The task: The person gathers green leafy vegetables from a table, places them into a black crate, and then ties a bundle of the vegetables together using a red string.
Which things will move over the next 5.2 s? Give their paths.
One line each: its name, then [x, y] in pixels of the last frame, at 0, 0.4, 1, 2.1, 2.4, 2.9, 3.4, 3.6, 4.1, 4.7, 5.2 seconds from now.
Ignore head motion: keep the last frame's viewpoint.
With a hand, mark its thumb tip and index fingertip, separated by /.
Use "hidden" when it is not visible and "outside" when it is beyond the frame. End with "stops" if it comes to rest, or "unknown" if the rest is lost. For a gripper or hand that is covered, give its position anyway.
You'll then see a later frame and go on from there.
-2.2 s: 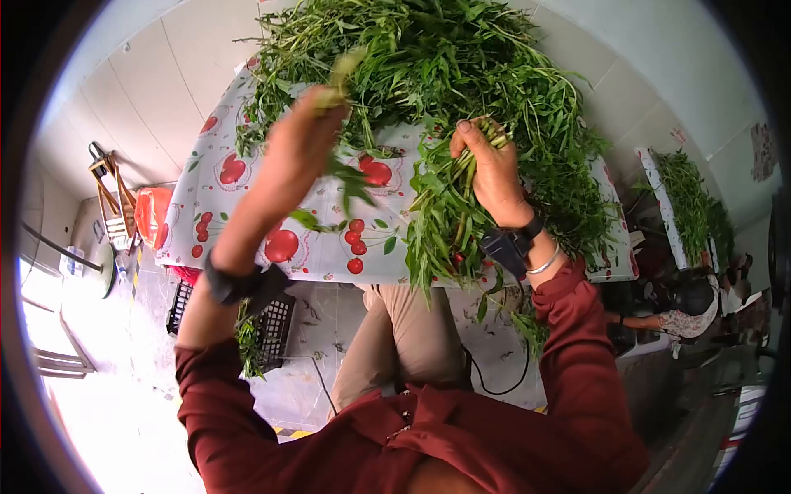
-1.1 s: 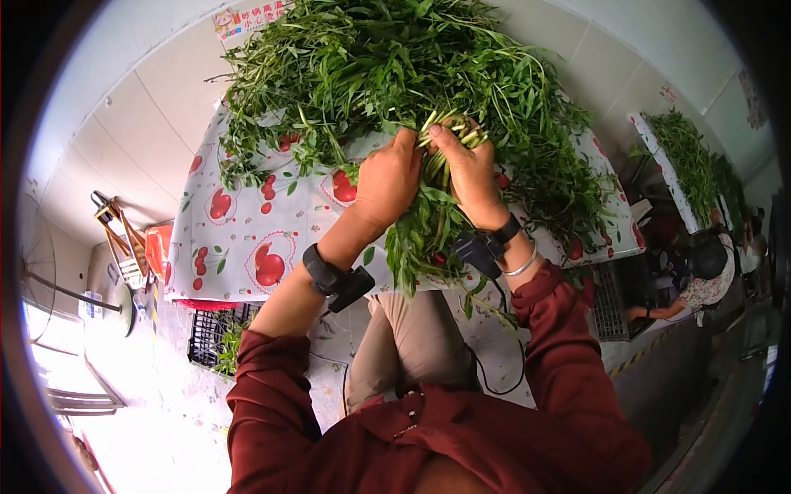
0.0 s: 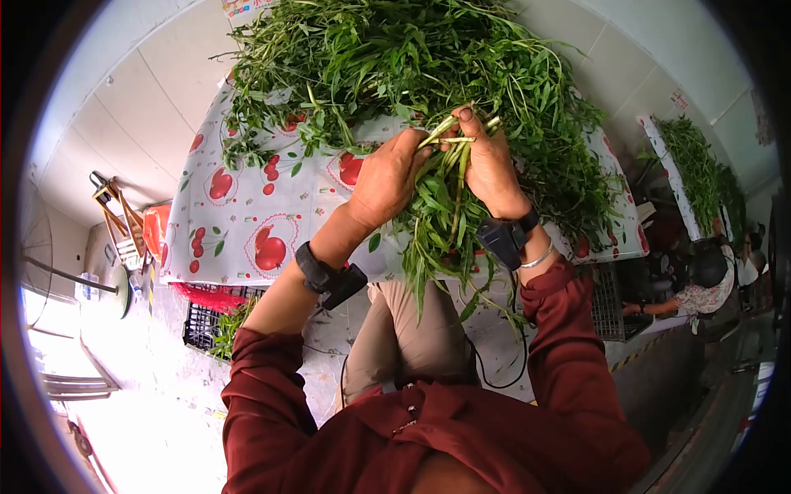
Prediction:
bunch of leafy greens: [450, 198] [446, 199] [442, 200] [438, 202] [427, 209] [420, 219] [417, 221] [409, 227] [402, 233] [460, 188] [475, 186]
left hand: [426, 152]/[418, 145] [418, 145]/[411, 137] [417, 148]/[408, 144] [431, 158]/[423, 113] [444, 132]/[437, 70] [467, 156]/[472, 118] [484, 122]/[486, 79] [472, 142]/[473, 91] [473, 126]/[454, 66] [137, 314]/[125, 306] [256, 339]/[249, 336]
right hand: [466, 109]/[454, 119] [474, 108]/[456, 124] [459, 108]/[444, 125] [431, 120]/[436, 116] [424, 122]/[422, 114] [415, 132]/[414, 120] [368, 160]/[370, 125] [360, 163]/[364, 119] [371, 169]/[374, 135] [483, 93]/[477, 95] [475, 91]/[469, 103]

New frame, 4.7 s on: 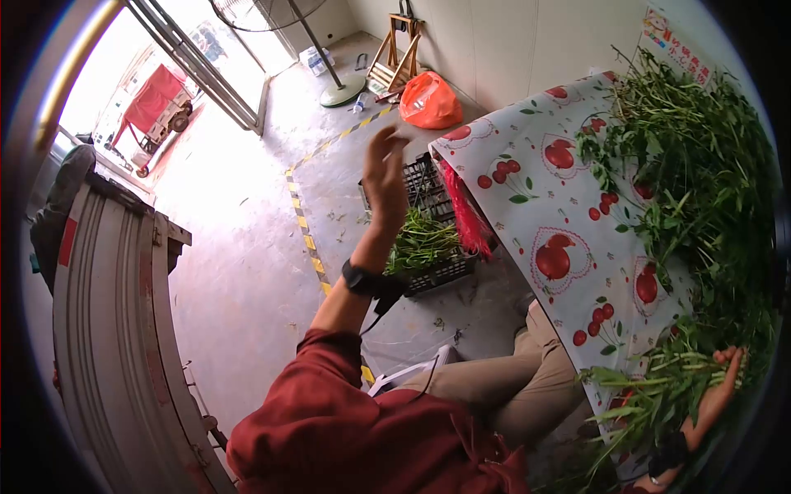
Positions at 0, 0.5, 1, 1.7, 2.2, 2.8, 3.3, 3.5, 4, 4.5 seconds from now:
bunch of leafy greens: [667, 383] [674, 395] [673, 398] [667, 398] [671, 384] [691, 414] [686, 409] [683, 402] [676, 399] [676, 389]
single green stem: hidden hidden hidden [396, 199] [426, 121] [709, 365] [701, 366] [702, 355] hidden hidden
left hand: [400, 147]/[395, 127] [421, 257]/[419, 248] [430, 237]/[433, 226] [392, 207]/[390, 202] [425, 139]/[425, 125] [690, 370]/[698, 358] [685, 369]/[693, 360] [694, 357]/[700, 347] [712, 362]/[721, 346] [695, 346]/[703, 328]
right hand: [737, 354]/[734, 348] [738, 351]/[730, 352] [737, 353]/[730, 359] [737, 354]/[732, 356] [726, 362]/[736, 350] [739, 387]/[742, 377] [732, 381]/[737, 371] [738, 369]/[740, 364] [739, 354]/[740, 352] [743, 359]/[737, 353]

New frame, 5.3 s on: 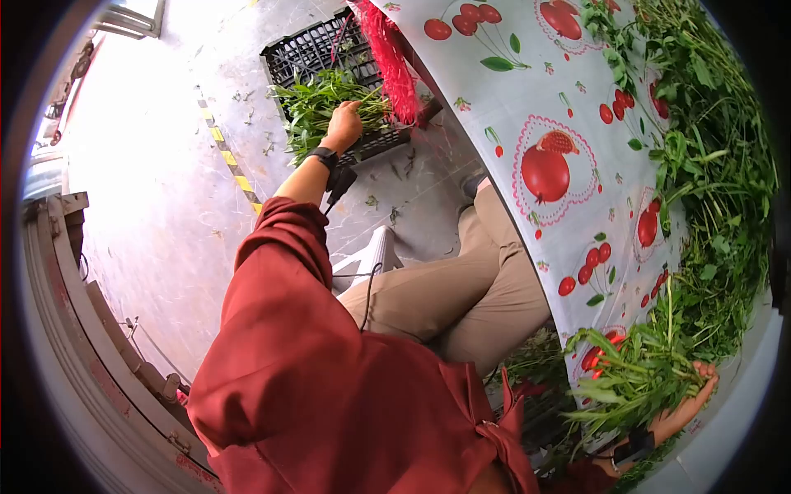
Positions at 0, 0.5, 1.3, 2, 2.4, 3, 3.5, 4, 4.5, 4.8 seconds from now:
bunch of leafy greens: [645, 373] [641, 377] [637, 372] [664, 422] [659, 423] [662, 384] [659, 409] [655, 401] stops
single green stem: hidden hidden hidden [706, 391] [689, 390] [741, 351] [712, 383] hidden hidden hidden
left hand: [355, 115]/[359, 102] [351, 108]/[354, 105] [262, 10]/[273, 2] [695, 392]/[700, 383] [680, 391]/[688, 384] [737, 371]/[739, 353] [705, 387]/[718, 385] [691, 384]/[728, 387] [680, 412]/[717, 412] [681, 412]/[721, 409]
right hand: [709, 381]/[705, 374] [707, 374]/[702, 368] [708, 382]/[706, 361] [715, 422]/[723, 405] [711, 416]/[716, 404] [710, 405]/[712, 391] [710, 404]/[714, 397] [706, 381]/[714, 375] stops

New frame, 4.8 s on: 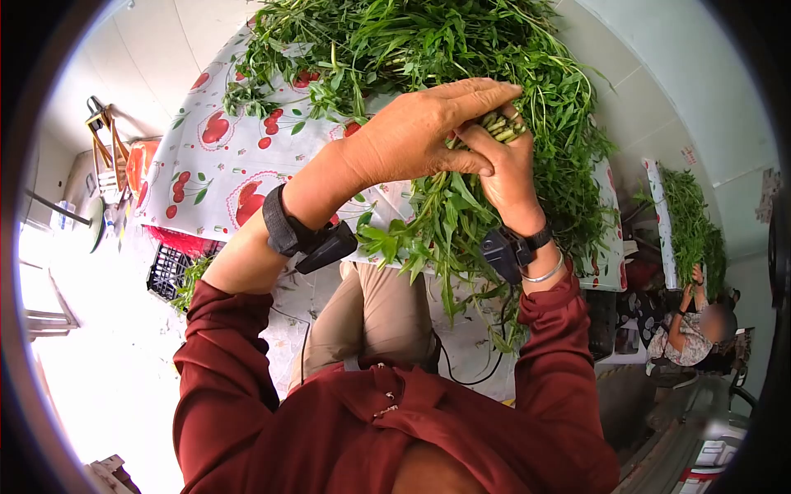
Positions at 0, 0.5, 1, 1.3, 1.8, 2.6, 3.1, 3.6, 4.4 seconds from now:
bunch of leafy greens: [455, 207] [441, 213] [429, 228] [421, 252] [439, 218] [434, 216] [431, 220] stops
bundle of red strings: [183, 242] [183, 242] [183, 242] [183, 242] [183, 242] [183, 242] [183, 242] [182, 243] [195, 211]
left hand: [486, 167]/[517, 98] [522, 165]/[534, 60] [532, 210]/[557, 111] [532, 214]/[556, 112] [147, 260]/[143, 256] [160, 250]/[164, 245] [163, 260]/[170, 257] [168, 259]/[171, 252] [166, 195]/[180, 188]
right hand: [465, 124]/[469, 107] [434, 141]/[439, 112] [429, 144]/[438, 116] [421, 148]/[426, 122] [453, 132]/[451, 118] [448, 130]/[447, 119] [443, 132]/[442, 123] [444, 131]/[444, 122] [435, 132]/[435, 118]

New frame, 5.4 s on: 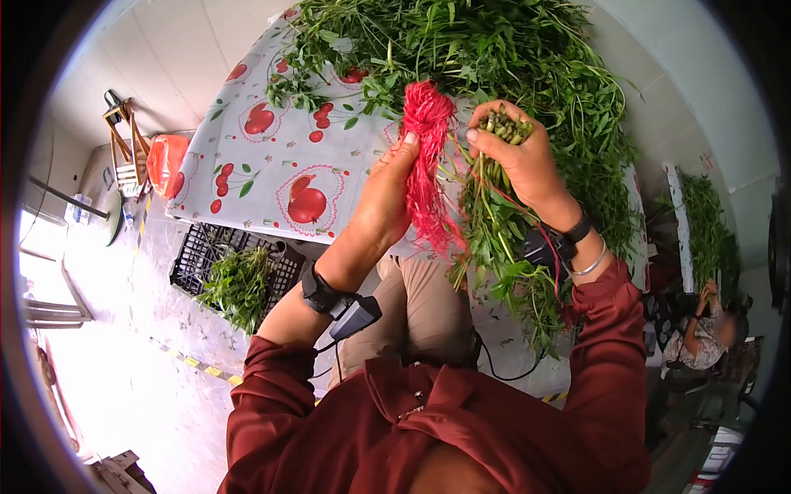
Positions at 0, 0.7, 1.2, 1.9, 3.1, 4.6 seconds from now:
bunch of leafy greens: [497, 210] [501, 210] [497, 208] [499, 210] [483, 205] [481, 188]
bundle of red strings: [426, 158] [432, 161] [438, 159] [443, 188] [338, 210] [326, 166]
left hand: [415, 134]/[436, 136] [414, 130]/[431, 123] [421, 129]/[440, 122] [436, 174]/[414, 112] [311, 186]/[330, 160] [309, 133]/[319, 133]
right hand: [473, 133]/[473, 129] [464, 135]/[466, 126] [464, 128]/[462, 120] [467, 130]/[465, 126] [460, 130]/[463, 126] [464, 106]/[460, 97]

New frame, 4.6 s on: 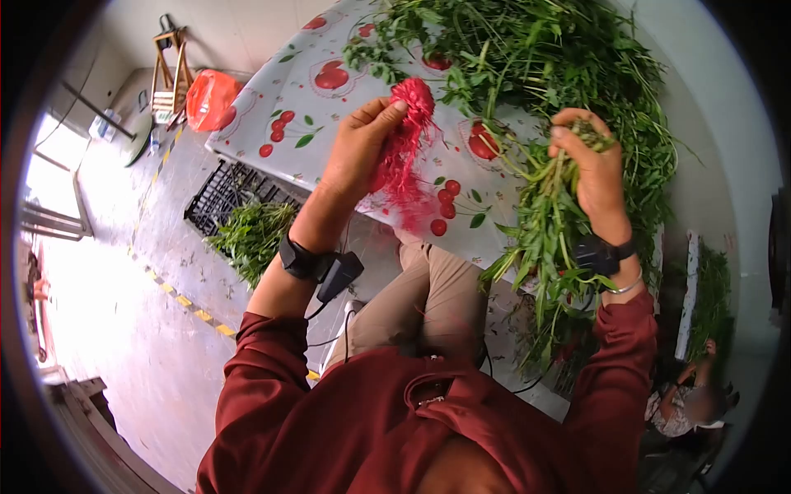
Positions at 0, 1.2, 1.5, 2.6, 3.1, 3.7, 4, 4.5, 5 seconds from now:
bunch of leafy greens: [551, 210] [544, 226] [542, 228] [544, 222] [537, 232] [536, 223] [539, 219] [541, 223] [532, 221]
bundle of red strings: [403, 142] [483, 184] [489, 205] [492, 155] [483, 147] [439, 147] [475, 173] [487, 198] [459, 196]
left hand: [401, 104]/[410, 108] [491, 154]/[494, 139] [496, 166]/[505, 165] [454, 107]/[455, 81] [444, 113]/[447, 66] [408, 88]/[422, 68] [448, 104]/[463, 87] [481, 142]/[494, 107] [433, 145]/[453, 123]
right hand: [558, 130]/[556, 121] [515, 149]/[517, 137] [512, 156]/[509, 146] [532, 142]/[527, 130] [508, 167]/[507, 148] [525, 150]/[517, 128] [520, 148]/[513, 127] [501, 158]/[497, 126] [508, 147]/[508, 142]

